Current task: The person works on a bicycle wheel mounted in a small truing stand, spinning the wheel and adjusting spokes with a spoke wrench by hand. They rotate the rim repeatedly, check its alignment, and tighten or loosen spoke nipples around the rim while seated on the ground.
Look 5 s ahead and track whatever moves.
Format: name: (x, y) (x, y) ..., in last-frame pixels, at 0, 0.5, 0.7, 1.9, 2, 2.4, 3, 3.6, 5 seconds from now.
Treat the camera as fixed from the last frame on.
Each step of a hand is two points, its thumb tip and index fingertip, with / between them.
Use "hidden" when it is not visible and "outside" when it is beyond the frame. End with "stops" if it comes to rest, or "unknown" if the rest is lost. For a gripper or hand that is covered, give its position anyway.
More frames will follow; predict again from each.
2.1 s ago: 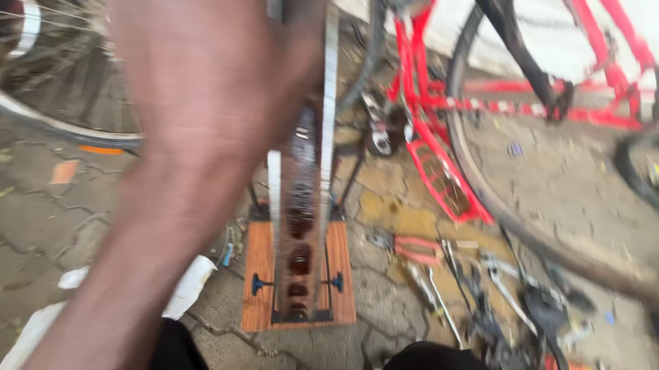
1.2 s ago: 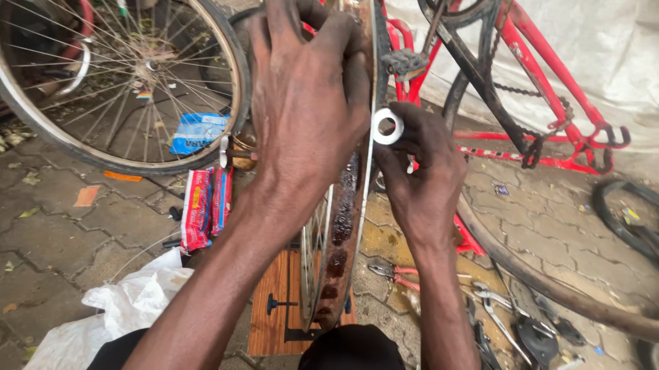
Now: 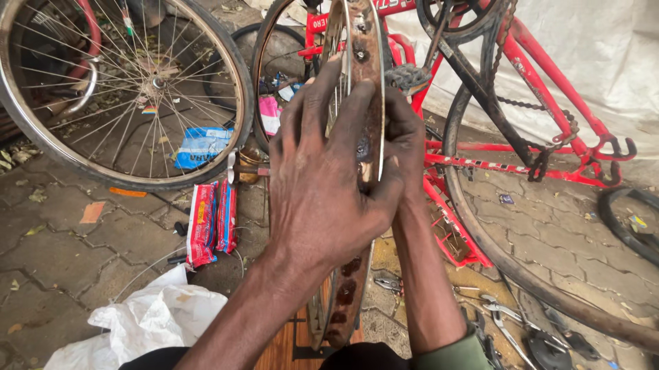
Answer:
rusty tireless bicycle wheel: (356, 159) (360, 161) (363, 162) (377, 158) (367, 158) stops
left hand: (390, 167)/(363, 77) (394, 162)/(340, 72) (391, 169)/(364, 84) (407, 159)/(376, 88) (403, 161)/(374, 83) (406, 164)/(336, 79) (402, 164)/(335, 85) (402, 164)/(345, 73) (394, 172)/(343, 86)
right hand: (367, 118)/(366, 90) (395, 99)/(374, 85) (387, 118)/(385, 94) (396, 103)/(389, 80) (396, 105)/(377, 89) (393, 114)/(385, 84) (389, 110)/(383, 85) (392, 124)/(385, 96) (379, 123)/(380, 101)

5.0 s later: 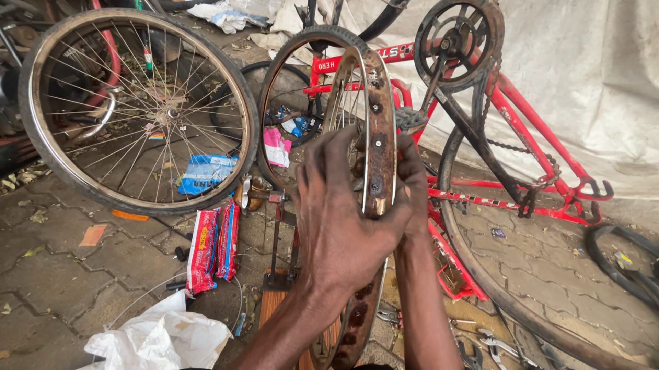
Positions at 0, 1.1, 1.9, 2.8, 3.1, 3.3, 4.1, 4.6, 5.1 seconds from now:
left hand: (397, 205)/(354, 129) (408, 192)/(390, 132) (409, 198)/(382, 136) (408, 229)/(357, 134) (406, 209)/(352, 134) (404, 211)/(343, 137) (404, 210)/(351, 148) (404, 211)/(361, 138) (406, 205)/(365, 134)
right hand: (381, 159)/(381, 139) (408, 145)/(395, 125) (397, 151)/(386, 130) (390, 200)/(384, 177) (392, 175)/(388, 152) (390, 173)/(381, 155) (378, 159)/(368, 159) (402, 165)/(391, 155) (383, 167)/(386, 136)

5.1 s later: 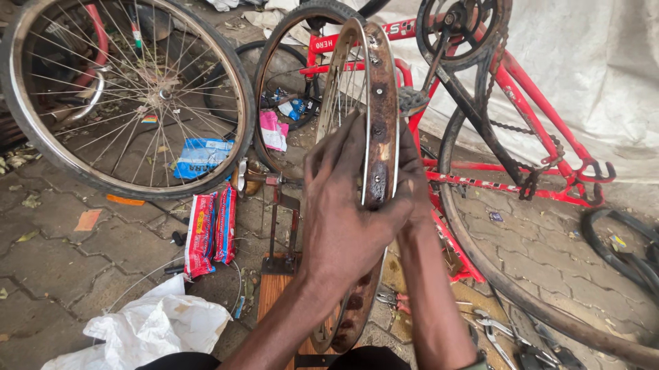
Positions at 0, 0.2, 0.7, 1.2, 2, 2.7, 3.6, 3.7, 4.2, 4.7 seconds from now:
rusty tireless bicycle wheel: (372, 177) (371, 176) (372, 175) (386, 180) (379, 173) (378, 173) (373, 175) stops
left hand: (406, 187)/(365, 113) (404, 184)/(364, 109) (423, 194)/(364, 118) (370, 143)/(370, 112) (362, 140)/(366, 122) (361, 134)/(367, 118) (399, 197)/(354, 115) (401, 195)/(356, 118) (407, 196)/(343, 125) (402, 190)/(362, 138)
right hand: (382, 149)/(386, 117) (389, 137)/(382, 117) (394, 155)/(396, 134) (384, 191)/(390, 177) (385, 173)/(371, 163) (381, 159)/(386, 152) (383, 173)/(385, 155) (383, 170)/(383, 151) (383, 166)/(383, 147) (380, 150)/(364, 139)

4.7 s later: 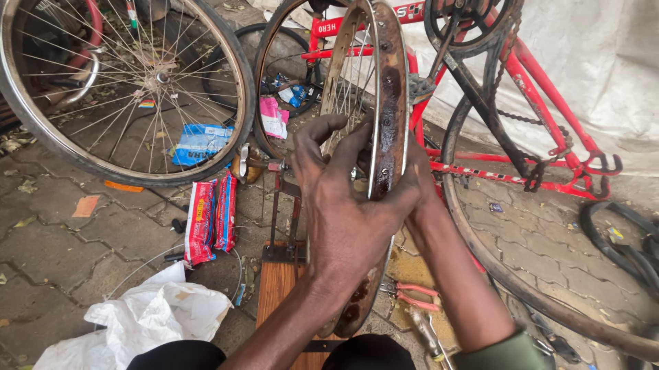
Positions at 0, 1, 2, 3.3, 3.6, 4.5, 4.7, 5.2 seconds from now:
rusty tireless bicycle wheel: (377, 164) (378, 158) (391, 170) (377, 173) stops
left hand: (408, 182)/(368, 127) (408, 157)/(369, 105) (392, 137)/(398, 122) (413, 214)/(378, 133) (411, 208)/(344, 122) (418, 196)/(377, 125) (419, 195)/(381, 121) (418, 204)/(371, 128)
right hand: (385, 139)/(369, 128) (399, 135)/(399, 105) (398, 161)/(407, 138) (388, 163)/(381, 138) (389, 140)/(364, 125) (404, 159)/(401, 134) (396, 159)/(390, 134) (400, 155)/(387, 129)

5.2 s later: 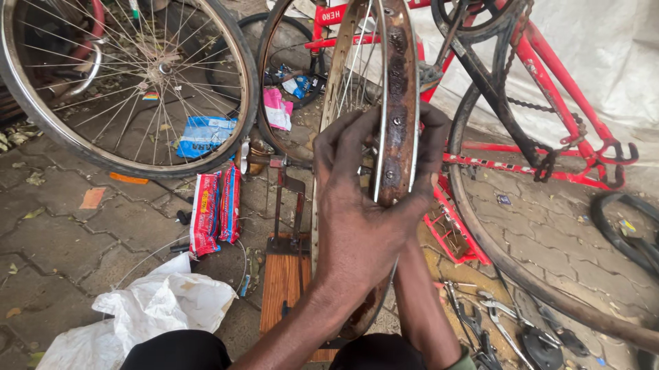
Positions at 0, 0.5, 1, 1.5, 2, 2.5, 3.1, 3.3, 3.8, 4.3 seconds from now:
left hand: (423, 194)/(375, 115) (424, 182)/(383, 114) (420, 178)/(382, 102) (418, 178)/(380, 101) (421, 181)/(377, 109) (425, 179)/(383, 104) (422, 233)/(383, 152) (418, 220)/(379, 142) (415, 206)/(370, 119) (426, 209)/(341, 114)
right hand: (406, 144)/(392, 118) (404, 182)/(368, 158) (406, 119)/(381, 111) (397, 115)/(379, 115) (389, 135)/(399, 106) (401, 145)/(404, 109) (444, 133)/(439, 121) (422, 138)/(423, 127) (395, 149)/(390, 137) (399, 159)/(389, 142)

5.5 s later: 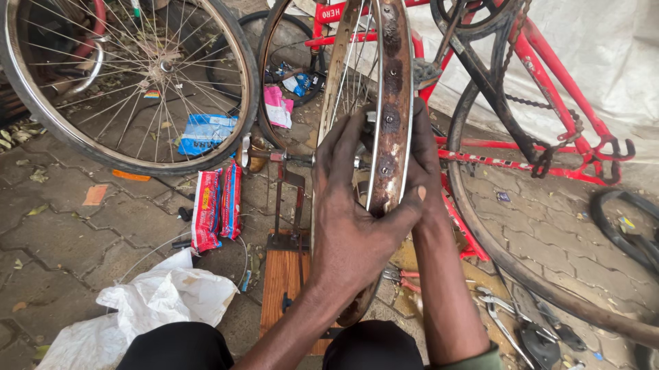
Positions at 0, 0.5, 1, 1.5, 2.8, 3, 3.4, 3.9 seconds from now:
left hand: (414, 200)/(354, 115) (421, 211)/(363, 123) (412, 209)/(357, 126) (415, 204)/(375, 117) (428, 226)/(366, 124) (411, 237)/(367, 131) (409, 219)/(371, 124) (414, 209)/(367, 117)
right hand: (388, 142)/(405, 96) (385, 145)/(400, 103) (371, 175)/(380, 140) (390, 166)/(391, 132) (389, 135)/(388, 108) (390, 134)/(390, 105) (384, 137)/(388, 106) (407, 141)/(399, 121)

